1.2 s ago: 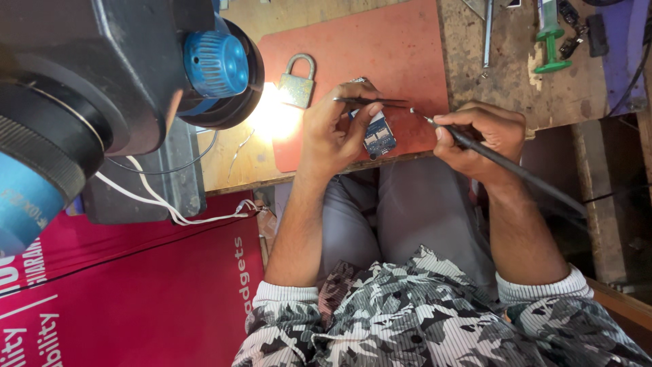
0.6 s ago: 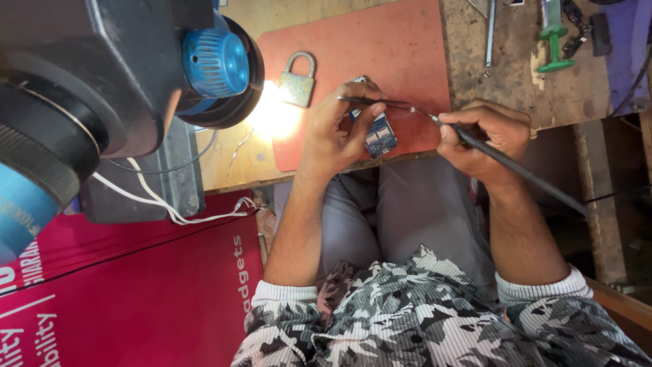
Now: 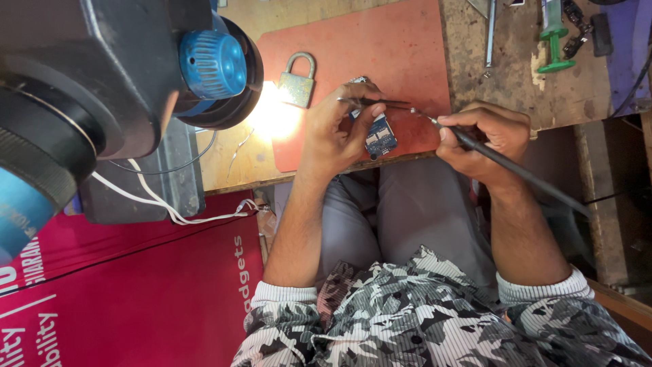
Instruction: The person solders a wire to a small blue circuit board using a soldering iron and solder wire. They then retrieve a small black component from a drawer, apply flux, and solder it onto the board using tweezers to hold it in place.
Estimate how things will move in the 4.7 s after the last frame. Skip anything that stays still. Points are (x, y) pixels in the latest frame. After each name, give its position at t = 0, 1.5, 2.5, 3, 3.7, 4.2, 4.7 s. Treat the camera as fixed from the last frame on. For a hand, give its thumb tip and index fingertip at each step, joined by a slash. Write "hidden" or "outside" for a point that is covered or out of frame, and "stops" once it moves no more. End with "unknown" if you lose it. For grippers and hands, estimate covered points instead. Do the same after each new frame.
black soldering iron: (503, 161) (502, 161) (483, 177) stops
black tweezers: (374, 102) (373, 101) (362, 92) stops
left hand: (380, 107)/(373, 95) (380, 107)/(372, 94) (371, 95)/(361, 85) stops
right hand: (440, 126)/(446, 117) (439, 123)/(445, 115) (420, 165)/(419, 154) (419, 166)/(418, 156) (420, 163)/(418, 151) stops

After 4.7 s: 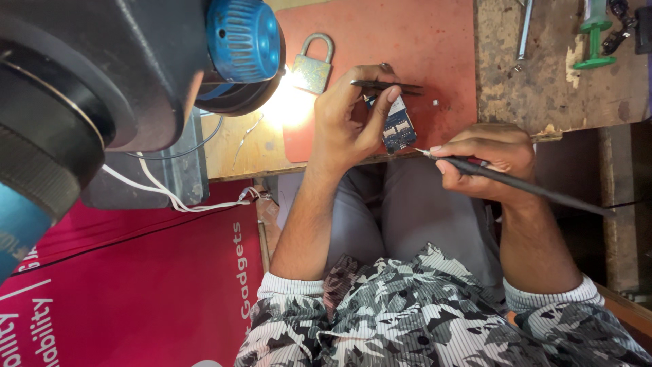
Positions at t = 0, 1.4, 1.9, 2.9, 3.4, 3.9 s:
black tweezers: (386, 85) (386, 85) (387, 86) (382, 83) (375, 80) (363, 83)
left hand: (396, 89)/(387, 78) (396, 89)/(387, 78) (395, 91)/(386, 80) (390, 86)/(382, 74) (380, 82)/(372, 74) (367, 87)/(359, 76)
right hand: (440, 161)/(439, 148) (438, 160)/(436, 149) (442, 161)/(440, 151) (452, 153)/(452, 144) outside unknown

